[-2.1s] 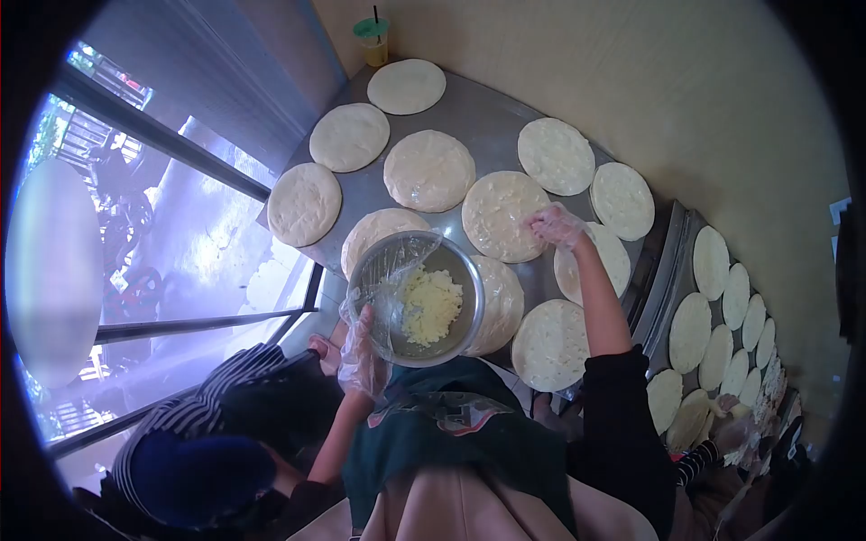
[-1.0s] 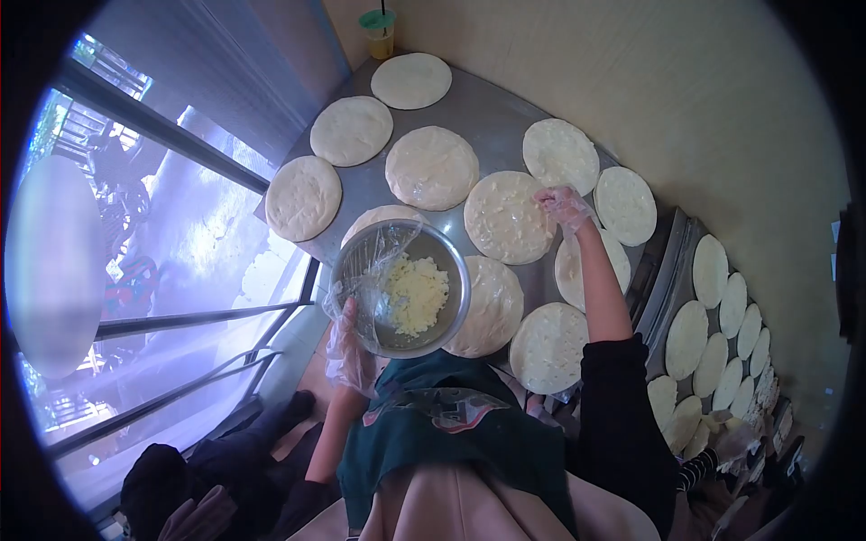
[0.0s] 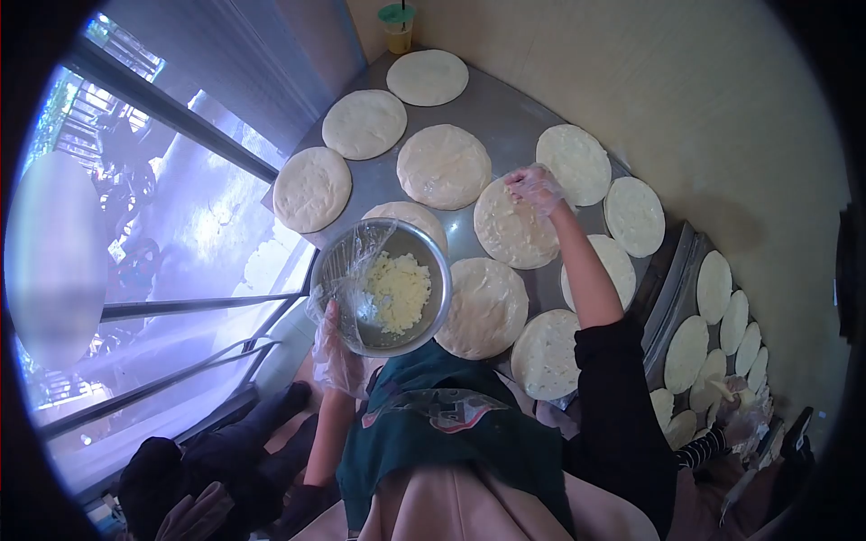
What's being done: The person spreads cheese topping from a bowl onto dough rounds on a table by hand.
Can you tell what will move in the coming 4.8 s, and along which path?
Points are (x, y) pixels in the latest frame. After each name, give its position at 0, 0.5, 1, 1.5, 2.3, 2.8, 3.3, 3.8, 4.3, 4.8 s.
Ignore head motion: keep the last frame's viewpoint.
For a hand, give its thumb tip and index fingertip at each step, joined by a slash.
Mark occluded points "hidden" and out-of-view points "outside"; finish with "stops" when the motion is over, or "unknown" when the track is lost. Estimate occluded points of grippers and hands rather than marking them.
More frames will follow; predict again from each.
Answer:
steel bowl of cheese with plastic wrap: (382, 287) (368, 282) (345, 261) (342, 269) (358, 267) (387, 270) (403, 286) (425, 301) (396, 285) (392, 293)
left hand: (329, 306)/(346, 299) (317, 301)/(334, 291) (292, 271)/(309, 262) (291, 269)/(308, 262) (312, 263)/(327, 256) (339, 256)/(348, 247) (352, 269)/(362, 262) (375, 286)/(385, 278) (344, 287)/(354, 275) (340, 297)/(348, 284)
right hand: (511, 185)/(505, 181) (495, 184)/(493, 184) (469, 267)/(467, 259) (479, 264)/(478, 263) (509, 276)/(500, 265) (408, 301)/(406, 296) (387, 338)/(382, 325) (415, 341)/(404, 333) (515, 291)/(511, 281) (516, 287)/(518, 285)

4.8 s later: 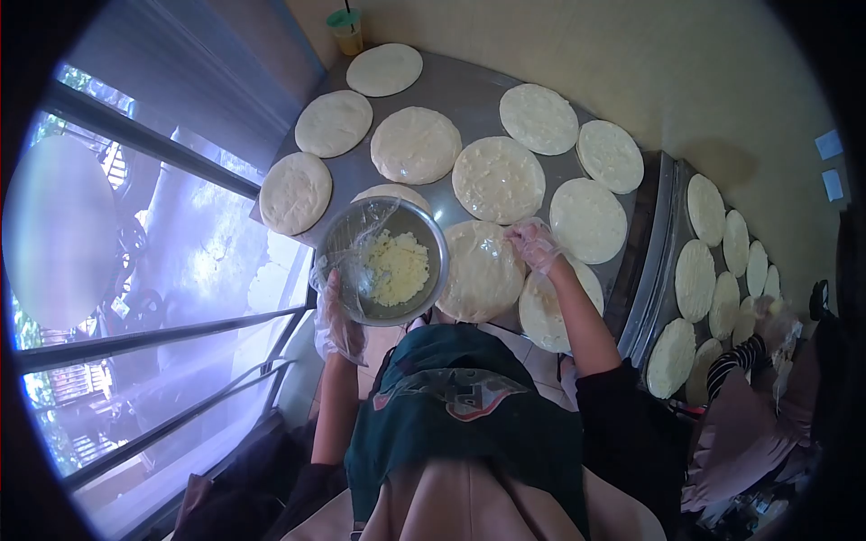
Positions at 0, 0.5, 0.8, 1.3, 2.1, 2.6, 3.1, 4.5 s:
steel bowl of cheese with plastic wrap: (384, 261) (390, 257) (394, 249) (397, 251) (395, 254) (393, 255) (391, 253) (404, 261)
left hand: (333, 273)/(341, 262) (338, 271)/(349, 262) (339, 268)/(352, 257) (341, 273)/(358, 260) (339, 280)/(358, 262) (340, 283)/(357, 264) (338, 282)/(354, 264) (349, 272)/(362, 266)
right hand: (507, 239)/(510, 239) (521, 269)/(519, 269) (516, 288)/(512, 286) (498, 302)/(495, 300) (464, 297)/(448, 292) (459, 310)/(454, 306) (453, 286)/(442, 285) (407, 306)/(401, 302)

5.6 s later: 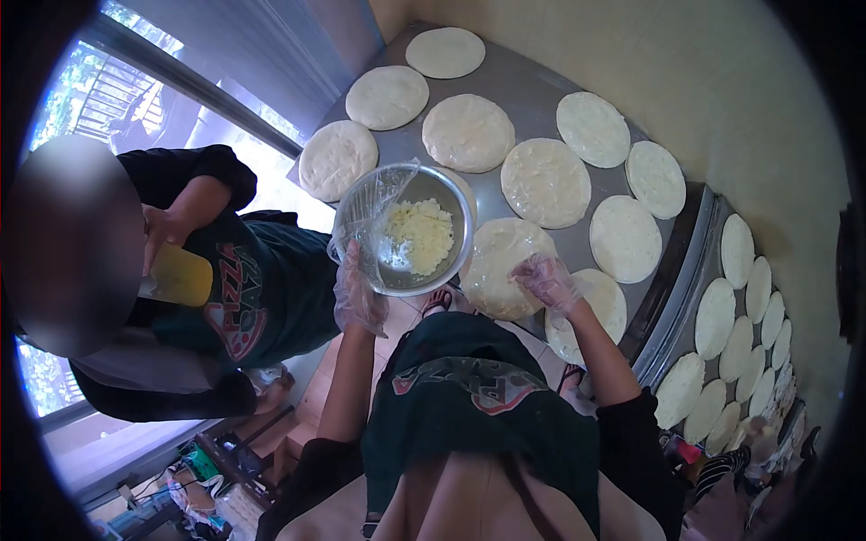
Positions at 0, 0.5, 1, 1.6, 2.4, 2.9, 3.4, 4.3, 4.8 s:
steel bowl of cheese with plastic wrap: (403, 230) (412, 226) (410, 229) (418, 229) (420, 233) (418, 234) (417, 233) (417, 163) (411, 158)
left hand: (351, 247)/(367, 237) (379, 255)/(373, 235) (358, 249)/(372, 239) (366, 249)/(379, 237) (363, 255)/(379, 243) (364, 259)/(383, 244) (361, 258)/(382, 241) (360, 179)/(377, 174) (356, 172)/(374, 169)
right hand: (523, 281)/(516, 276) (505, 269)/(500, 265) (524, 258)/(522, 254) (534, 275)/(530, 270) (527, 245)/(518, 234) (514, 240)/(508, 236) (550, 255)/(544, 252) (516, 220)/(512, 219) (517, 218)/(510, 215)

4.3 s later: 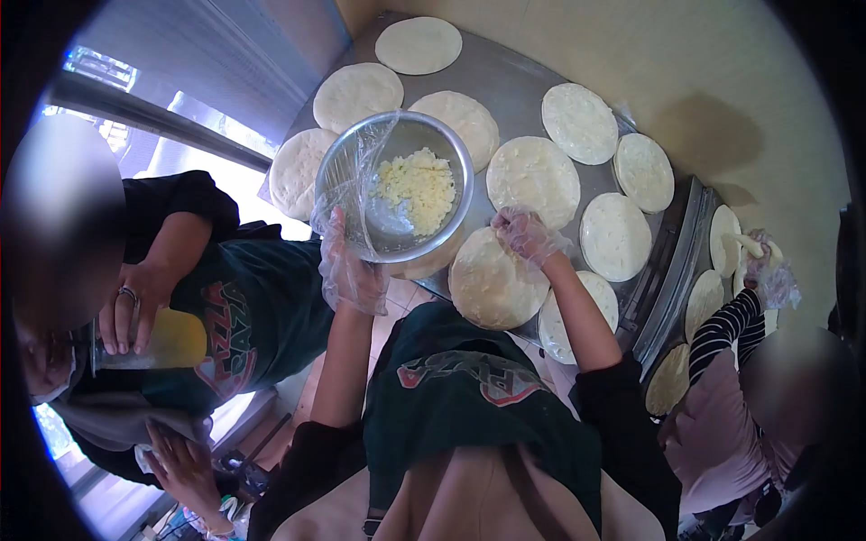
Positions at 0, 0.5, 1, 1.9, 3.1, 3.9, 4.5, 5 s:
steel bowl of cheese with plastic wrap: (395, 187) (387, 180) (366, 250) (367, 309) (425, 341) (397, 304) (300, 299) (263, 297)
left hand: (335, 213)/(352, 201) (329, 205)/(349, 195) (320, 288)/(332, 266) (329, 347)/(337, 323) (374, 356)/(388, 341) (354, 325)/(361, 310) (273, 332)/(285, 317) (241, 326)/(251, 312)
right hand: (502, 228)/(498, 226) (503, 226)/(496, 223) (516, 238)/(511, 233) (493, 275)/(491, 271) (438, 392)/(427, 388) (399, 336)/(388, 335) (403, 181)/(401, 176) (374, 197)/(373, 194)

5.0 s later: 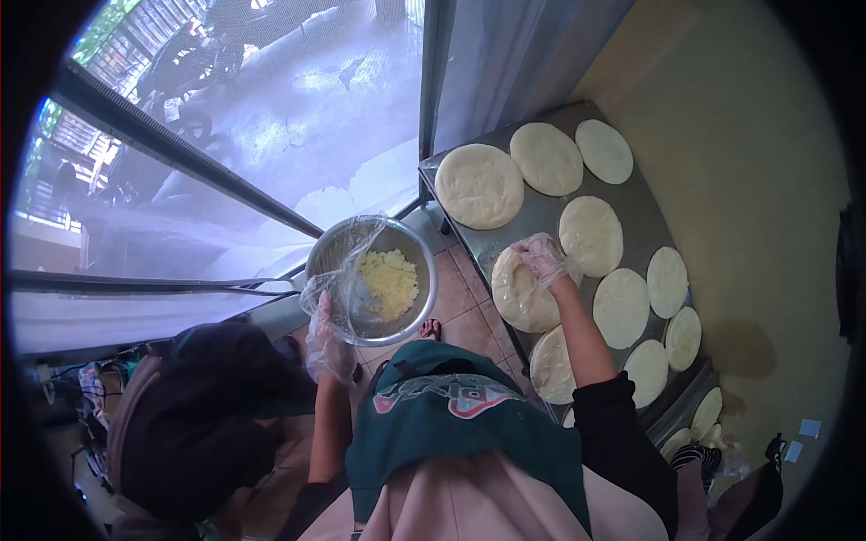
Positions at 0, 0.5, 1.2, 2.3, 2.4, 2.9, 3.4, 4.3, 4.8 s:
steel bowl of cheese with plastic wrap: (372, 281) (396, 245) (457, 177) (507, 131) (504, 128) (496, 141) (494, 144) stops
left hand: (323, 298)/(337, 286) (342, 251)/(353, 253) (408, 176)/(414, 170) (474, 97)/(483, 113) (473, 97)/(482, 111) (463, 115)/(475, 126) stops
right hand: (520, 251)/(517, 247) (513, 269)/(509, 269) (521, 300)/(519, 298) (565, 318)/(565, 318) (569, 316)/(567, 314) (578, 288)/(577, 287) (559, 275)/(559, 273) (530, 274)/(529, 271) (533, 278)/(533, 280)

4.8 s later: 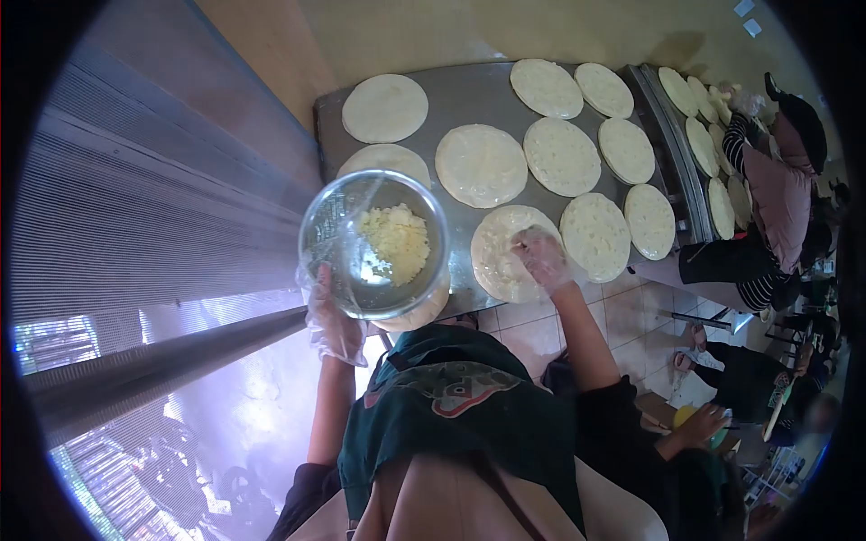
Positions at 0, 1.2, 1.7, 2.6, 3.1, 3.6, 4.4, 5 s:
steel bowl of cheese with plastic wrap: (375, 245) (438, 250) (421, 235) (388, 216) stops
left hand: (321, 268)/(335, 252) (385, 242)/(389, 239) (371, 237)/(378, 233) (337, 228)/(349, 219) (333, 227)/(347, 218) (332, 231)/(348, 222) stops
right hand: (514, 245)/(514, 242) (425, 294)/(411, 282) (528, 222)/(521, 213) (528, 226)/(524, 223) (533, 210)/(531, 210) (543, 230)/(538, 227) (536, 253)/(531, 250) (560, 252)/(555, 247)

